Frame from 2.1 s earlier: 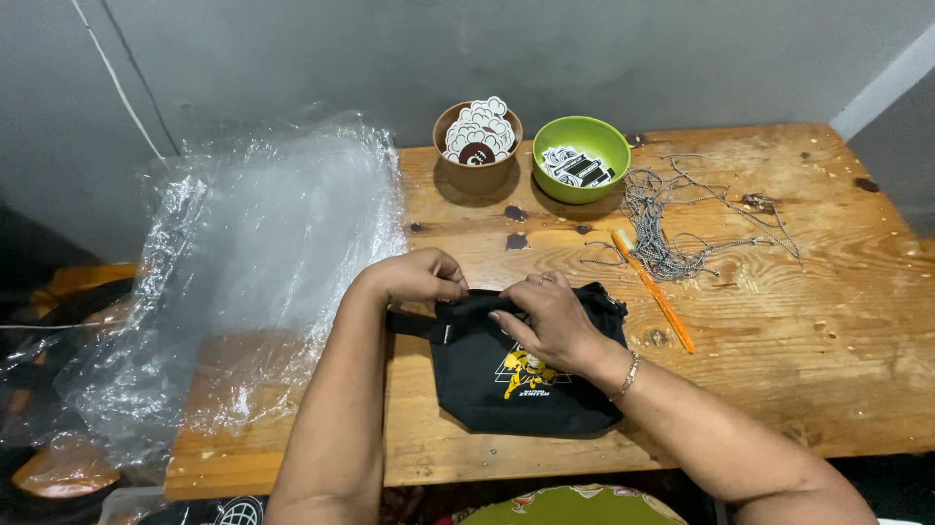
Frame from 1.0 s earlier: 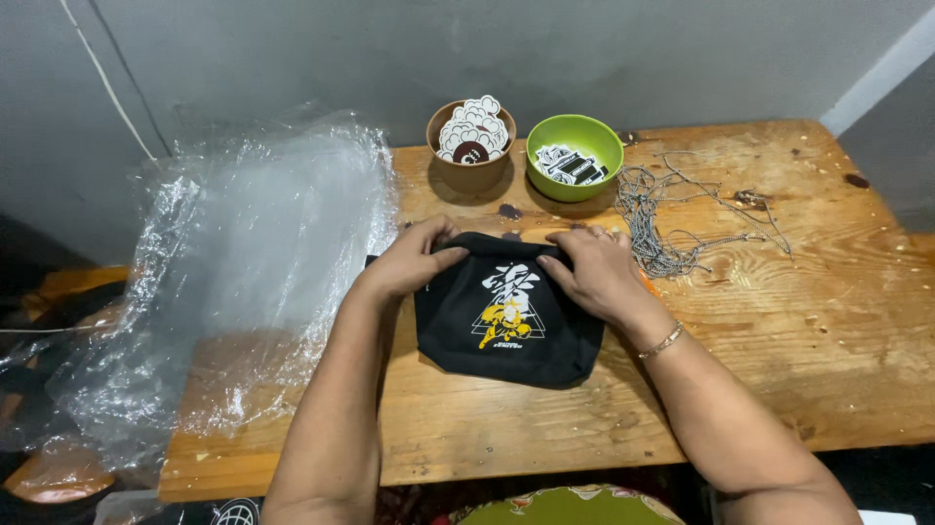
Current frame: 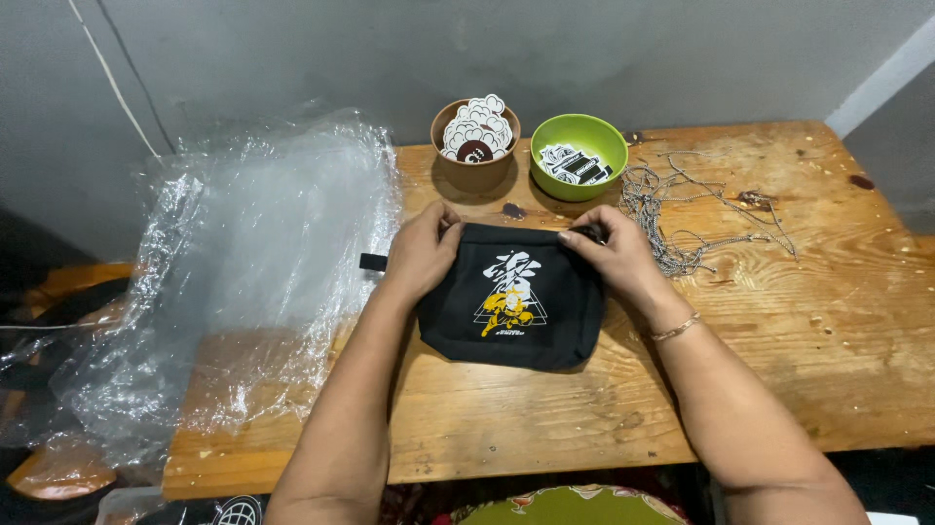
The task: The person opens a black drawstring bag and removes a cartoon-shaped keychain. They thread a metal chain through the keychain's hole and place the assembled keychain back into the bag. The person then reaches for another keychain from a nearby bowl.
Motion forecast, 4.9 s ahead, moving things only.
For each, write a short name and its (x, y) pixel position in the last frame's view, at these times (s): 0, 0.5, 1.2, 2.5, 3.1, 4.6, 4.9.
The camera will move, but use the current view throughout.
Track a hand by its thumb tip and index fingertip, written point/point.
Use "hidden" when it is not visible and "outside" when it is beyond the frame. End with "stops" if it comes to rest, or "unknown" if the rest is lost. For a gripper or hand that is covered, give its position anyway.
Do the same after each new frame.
black printed fabric pouch: (510, 296) (504, 305) (505, 307) (509, 304) (535, 336) stops
left hand: (460, 226)/(458, 225) (529, 268)/(524, 230) (529, 282)/(524, 247) (526, 279)/(498, 238) (530, 276)/(513, 255) (536, 253)/(539, 248) (544, 253)/(545, 254)
right hand: (558, 238)/(570, 224) (538, 265)/(541, 225) (527, 284)/(535, 252) (557, 258)/(580, 231) (558, 273)/(557, 230) (542, 261)/(543, 220) (549, 253)/(551, 210)

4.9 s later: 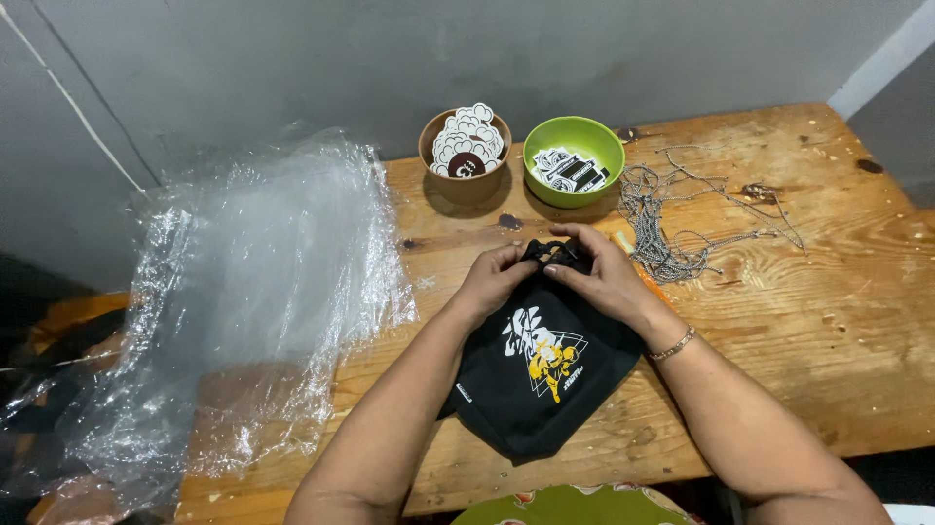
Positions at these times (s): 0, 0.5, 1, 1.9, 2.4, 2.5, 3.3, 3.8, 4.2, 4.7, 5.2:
cartoon skull-and-crossbones tag: (466, 163) (466, 163) (466, 163) (466, 163) (459, 161) (459, 163) (544, 244) (542, 273) (544, 325) (555, 308) (568, 319)
thin gray tag string: hidden hidden hidden hidden hidden hidden hidden hidden hidden (658, 210) (596, 263)
left hand: (544, 267)/(545, 267) (541, 264)/(541, 271) (540, 263)/(540, 268) (549, 265)/(544, 250) (548, 269)/(544, 271) (549, 276)/(545, 282) (499, 224)/(515, 242) (540, 261)/(535, 251) (547, 311)/(551, 304) (553, 297)/(556, 286) (566, 299)/(567, 295)
right hand: (549, 270)/(548, 224) (546, 262)/(546, 235) (542, 267)/(542, 238) (481, 156)/(480, 145) (463, 168)/(464, 129) (466, 155)/(471, 137) (575, 226)/(573, 218) (592, 255)/(598, 245) (650, 239)/(662, 230) (661, 215)/(657, 209) (607, 266)/(599, 266)

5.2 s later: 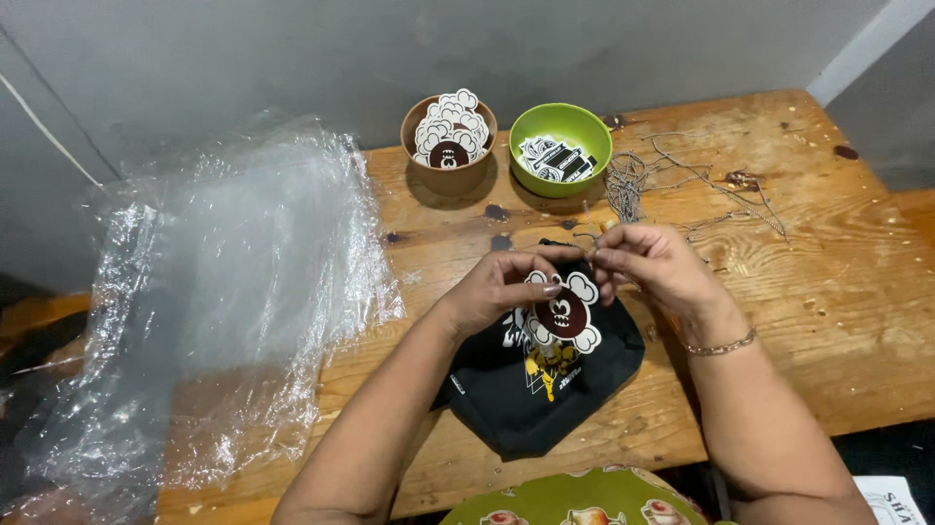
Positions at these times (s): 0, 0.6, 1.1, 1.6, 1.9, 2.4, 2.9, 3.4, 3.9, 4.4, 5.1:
cartoon skull-and-crossbones tag: (562, 312) (543, 277) (565, 318) (562, 316) (560, 307) (544, 269) (557, 268) stops
thin gray tag string: (589, 254) (601, 267) (583, 249) (558, 275) (561, 270) (573, 258) (573, 265) stops
left hand: (560, 293)/(560, 288) (534, 257)/(532, 246) (563, 307)/(564, 293) (564, 312)/(566, 295) (566, 299)/(563, 283) (547, 259)/(542, 251) (559, 272)/(558, 270) (557, 280)/(557, 270) (557, 270)/(562, 251) (557, 272)/(562, 266) (564, 273)/(569, 250)
right hand: (599, 257)/(591, 257) (607, 270)/(604, 277) (584, 256)/(575, 249) (564, 294)/(552, 270) (566, 275)/(564, 270) (579, 263)/(573, 260) (574, 267)/(572, 266) (573, 272)/(571, 271) (577, 266)/(575, 259) (573, 268)/(573, 263) (572, 266)/(583, 249)

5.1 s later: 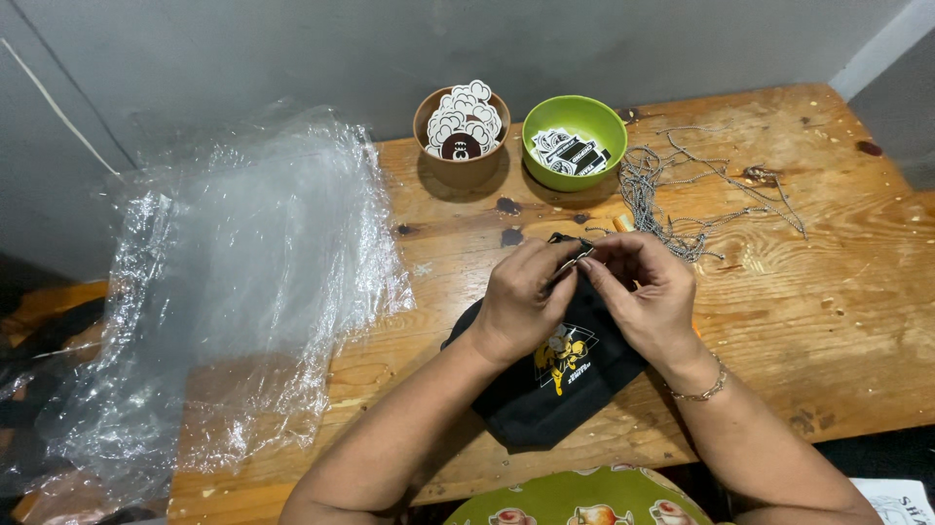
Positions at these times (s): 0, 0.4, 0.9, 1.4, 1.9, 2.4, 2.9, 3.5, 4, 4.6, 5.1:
cartoon skull-and-crossbones tag: (571, 264) (563, 273) (564, 275) (574, 293) (582, 306) (588, 309) (585, 313) (581, 287) (574, 276) stops
thin gray tag string: (583, 260) (582, 259) (583, 258) (604, 276) (603, 277) (604, 280) (602, 284) (610, 283) (599, 276) (597, 272) (602, 254)
left hand: (576, 267)/(582, 244) (579, 269)/(589, 247) (578, 271)/(586, 246) (584, 273)/(593, 246) (581, 272)/(585, 265) (579, 276)/(583, 271) (580, 278)/(584, 278) (597, 293)/(587, 275) (585, 276)/(582, 263) (591, 278)/(584, 271) (568, 263)/(561, 248)
right hand: (585, 260)/(596, 243) (584, 260)/(594, 252) (585, 258)/(591, 249) (593, 258)/(593, 252) (587, 267)/(586, 262) (587, 274)/(588, 266) (586, 275)/(585, 268) (595, 263)/(594, 255) (589, 258)/(591, 253) (592, 259)/(594, 244) (605, 254)/(601, 242)

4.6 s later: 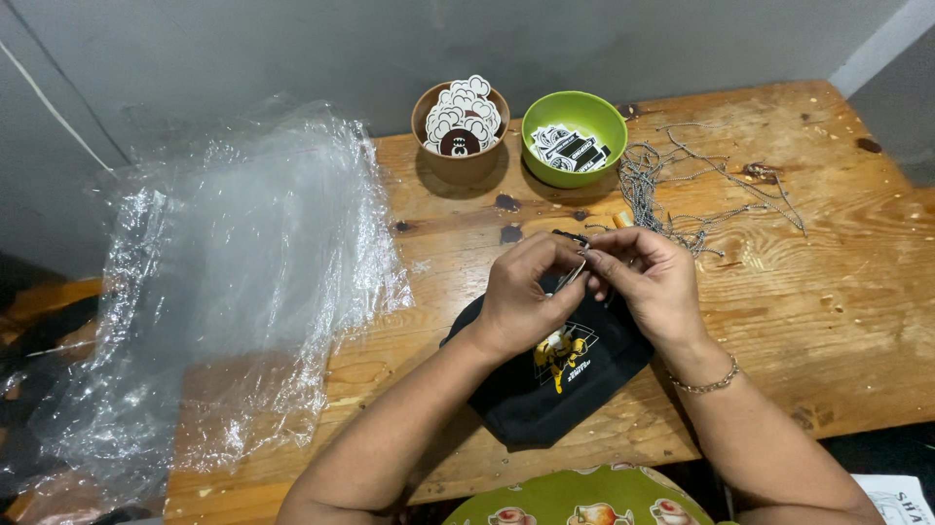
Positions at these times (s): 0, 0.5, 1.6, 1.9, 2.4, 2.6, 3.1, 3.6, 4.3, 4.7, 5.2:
cartoon skull-and-crossbones tag: (574, 273) (577, 267) (581, 283) (583, 286) (588, 286) (587, 274) (584, 268) (583, 264) (580, 268) (581, 277) (592, 297)
left hand: (591, 275)/(585, 267) (568, 260)/(561, 244) (566, 258)/(580, 253) (577, 261)/(581, 260) (576, 262)/(583, 254) (574, 265)/(581, 245) (575, 262)/(565, 233) (578, 265)/(569, 240) (578, 269)/(581, 244) (582, 269)/(586, 238) (589, 266)/(597, 260)
right hand: (592, 256)/(594, 241) (606, 251)/(602, 238) (594, 261)/(597, 244) (594, 263)/(595, 245) (590, 262)/(591, 258) (596, 259)/(599, 261) (592, 257)/(599, 265) (592, 256)/(599, 264) (589, 258)/(596, 261) (590, 256)/(591, 244) (600, 269)/(602, 261)

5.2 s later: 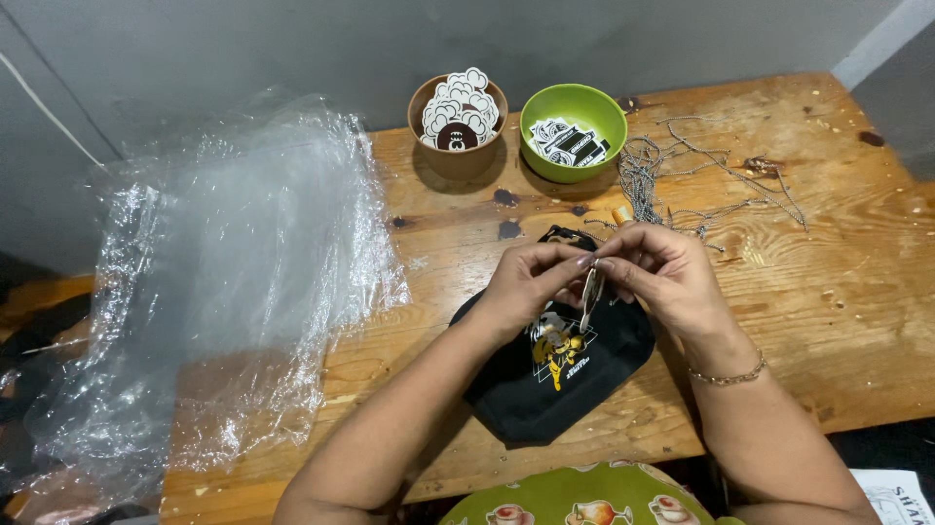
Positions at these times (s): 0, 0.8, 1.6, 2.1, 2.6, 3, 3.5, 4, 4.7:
cartoon skull-and-crossbones tag: (592, 293) (593, 298) (571, 296) (566, 293) (567, 292) (560, 288) (569, 299) (565, 290) (583, 318)
thin gray tag string: (596, 261) (598, 263) (561, 273) (551, 285) (557, 274) (550, 269) (563, 260) (565, 253) (561, 266)
left hand: (588, 262)/(596, 255) (592, 265)/(594, 258) (544, 237)/(543, 245) (542, 241)/(533, 241) (542, 248)/(539, 247) (542, 246)/(535, 244) (555, 256)/(546, 253) (549, 245)/(546, 245) (544, 271)/(538, 247)
right hand: (599, 265)/(601, 256) (601, 265)/(604, 258) (569, 287)/(558, 266) (576, 306)/(556, 294) (569, 282)/(567, 277) (553, 280)/(555, 277) (577, 264)/(579, 254) (582, 253)/(571, 243) (567, 279)/(568, 288)

